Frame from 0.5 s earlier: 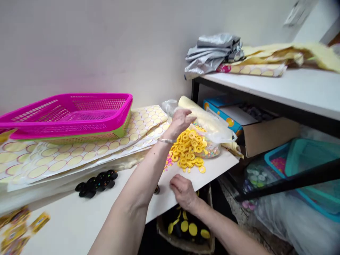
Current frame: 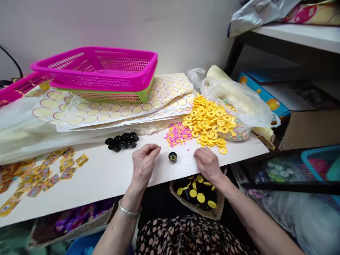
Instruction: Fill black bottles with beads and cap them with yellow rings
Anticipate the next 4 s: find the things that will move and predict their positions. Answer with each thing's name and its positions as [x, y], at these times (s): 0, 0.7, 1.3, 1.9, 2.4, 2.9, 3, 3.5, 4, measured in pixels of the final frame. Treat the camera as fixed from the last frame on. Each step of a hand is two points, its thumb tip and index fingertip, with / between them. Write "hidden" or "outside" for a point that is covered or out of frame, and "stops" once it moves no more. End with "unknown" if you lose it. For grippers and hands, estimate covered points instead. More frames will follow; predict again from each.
yellow ring cap: hidden hidden hidden [224, 148] [232, 149] [187, 181] [180, 176] [172, 157] [173, 159]
left hand: [161, 149]/[160, 148] [179, 161]/[176, 157] [174, 162]/[175, 160] [178, 160]/[173, 152] [168, 162]/[163, 154] [186, 177]/[188, 184] [177, 171]/[179, 179] [167, 155]/[169, 161] [172, 153]/[173, 160]
right hand: [198, 156]/[194, 159] [176, 156]/[174, 159] [175, 156]/[173, 162] [217, 150]/[222, 144] [234, 150]/[231, 152] [191, 182]/[189, 176] [179, 184]/[177, 174] [173, 161]/[172, 158] [173, 151]/[172, 156]

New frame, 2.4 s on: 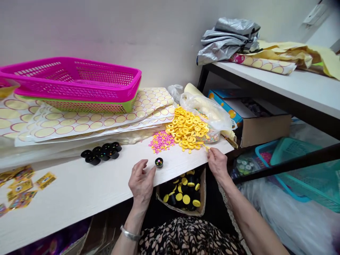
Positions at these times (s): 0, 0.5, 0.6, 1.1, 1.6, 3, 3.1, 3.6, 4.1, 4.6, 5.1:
black bottle: [159, 163] [159, 163] [159, 163] [157, 165] [159, 165] [204, 201] [205, 202] [199, 208] hidden hidden hidden
yellow ring cap: [208, 149] [173, 180] [167, 177] [158, 162] [159, 164] [206, 201] [208, 202] [202, 208] hidden hidden hidden
black bottle: hidden hidden hidden hidden hidden hidden hidden hidden hidden [111, 152] [142, 162]
left hand: [154, 167]/[149, 160] [172, 176]/[174, 183] [164, 173]/[165, 180] [153, 160]/[156, 166] [157, 158]/[159, 165] [214, 214]/[217, 200] [214, 213]/[219, 202] [207, 217]/[209, 212] [132, 164]/[126, 161] [121, 149]/[116, 155] [147, 163]/[144, 161]
right hand: [209, 150]/[208, 153] [176, 180]/[175, 176] [166, 184]/[164, 175] [159, 165]/[158, 163] [158, 156]/[158, 161] [211, 211]/[198, 196] [212, 214]/[198, 195] [204, 224]/[191, 204] [189, 190]/[187, 178] [187, 189]/[184, 178] [173, 152]/[170, 154]

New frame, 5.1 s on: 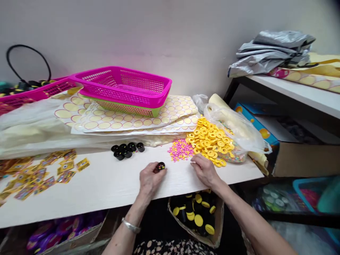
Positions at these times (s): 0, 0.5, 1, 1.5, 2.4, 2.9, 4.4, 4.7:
black bottle: [161, 166] [166, 169] stops
black bottle: hidden hidden hidden [117, 156] [132, 164] [137, 166] stops
black bottle: hidden hidden hidden [112, 150] [112, 150] [112, 150] [120, 155] [122, 156]
left hand: [165, 168]/[163, 165] [169, 173]/[167, 169] [170, 174]/[169, 169] [119, 158]/[110, 155] [137, 168]/[134, 158] [115, 156]/[112, 152] [127, 157]/[128, 148] [131, 159]/[130, 151]
right hand: [193, 163]/[190, 164] [161, 146]/[161, 147] [172, 160]/[172, 162] [181, 164]/[182, 168] [170, 168]/[170, 173] [169, 170]/[170, 175] [165, 173]/[164, 175] [163, 171]/[162, 174]

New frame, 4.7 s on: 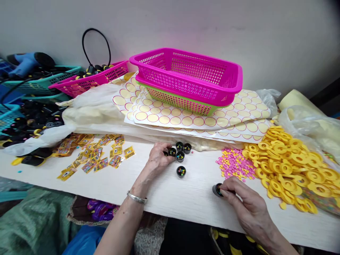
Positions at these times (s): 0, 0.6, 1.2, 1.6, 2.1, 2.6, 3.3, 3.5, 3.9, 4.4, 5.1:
black bottle: [172, 152] [192, 170] [256, 238] [269, 211] [266, 208] [266, 209] [262, 209] [262, 210] [262, 210] [261, 209] [262, 207]
yellow ring cap: hidden hidden hidden hidden hidden [282, 213] hidden hidden hidden hidden [277, 204]
left hand: [174, 157]/[174, 148] [192, 174]/[194, 163] [249, 237]/[254, 224] [265, 215]/[266, 204] [263, 215]/[262, 199] [264, 215]/[262, 203] [261, 214]/[262, 207] [261, 215]/[262, 204] [266, 215]/[266, 209] [259, 213]/[265, 211] [263, 214]/[261, 204]
right hand: [223, 193]/[222, 197] [201, 170]/[193, 173] [284, 208]/[276, 202] [299, 204]/[296, 199] [281, 186]/[276, 187] [285, 207]/[282, 214] [251, 177]/[250, 181] [248, 176]/[247, 181] [276, 209]/[275, 215] [273, 212]/[265, 216] [283, 210]/[282, 206]

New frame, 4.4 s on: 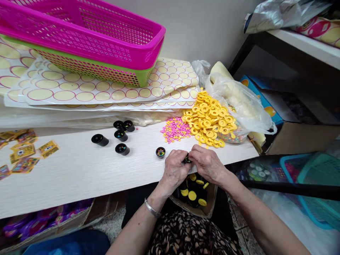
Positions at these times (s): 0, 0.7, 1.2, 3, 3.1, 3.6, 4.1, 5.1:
black bottle: [188, 159] [189, 157] [190, 158] [193, 162] [194, 163] [197, 165] [197, 165] [244, 215]
yellow ring cap: hidden [199, 151] [195, 157] [195, 158] [197, 159] [198, 161] [198, 161] [248, 215]
left hand: [189, 162]/[192, 159] [191, 162]/[190, 155] [179, 165]/[184, 157] [194, 151]/[192, 157] [196, 153]/[194, 157] [199, 154]/[196, 159] [200, 155]/[197, 159] [251, 222]/[255, 209]
right hand: [195, 157]/[191, 163] [202, 154]/[202, 152] [193, 163]/[196, 159] [192, 164]/[191, 158] [194, 165]/[193, 159] [195, 151]/[195, 159] [197, 150]/[197, 158] [301, 247]/[236, 197]

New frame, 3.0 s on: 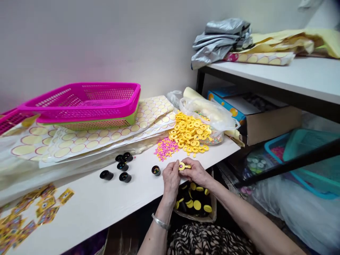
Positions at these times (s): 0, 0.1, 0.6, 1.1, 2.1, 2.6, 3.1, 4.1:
black bottle: [182, 170] [183, 170] [186, 171] [186, 171] [216, 195] [218, 202] [218, 215] [202, 206]
yellow ring cap: [182, 166] [184, 166] [186, 168] [186, 168] [218, 194] [220, 200] [220, 215] [205, 208]
left hand: [179, 161]/[181, 166] [182, 161]/[183, 166] [185, 162]/[186, 167] [185, 162]/[186, 166] [223, 199]/[222, 188] [232, 210]/[228, 199] [228, 223]/[230, 218] [209, 218]/[203, 197]
right hand: [180, 172]/[179, 167] [182, 172]/[182, 167] [181, 160]/[184, 167] [183, 159]/[185, 165] [249, 202]/[211, 185] [227, 209]/[211, 190] [222, 231]/[205, 206] [204, 215]/[199, 198]

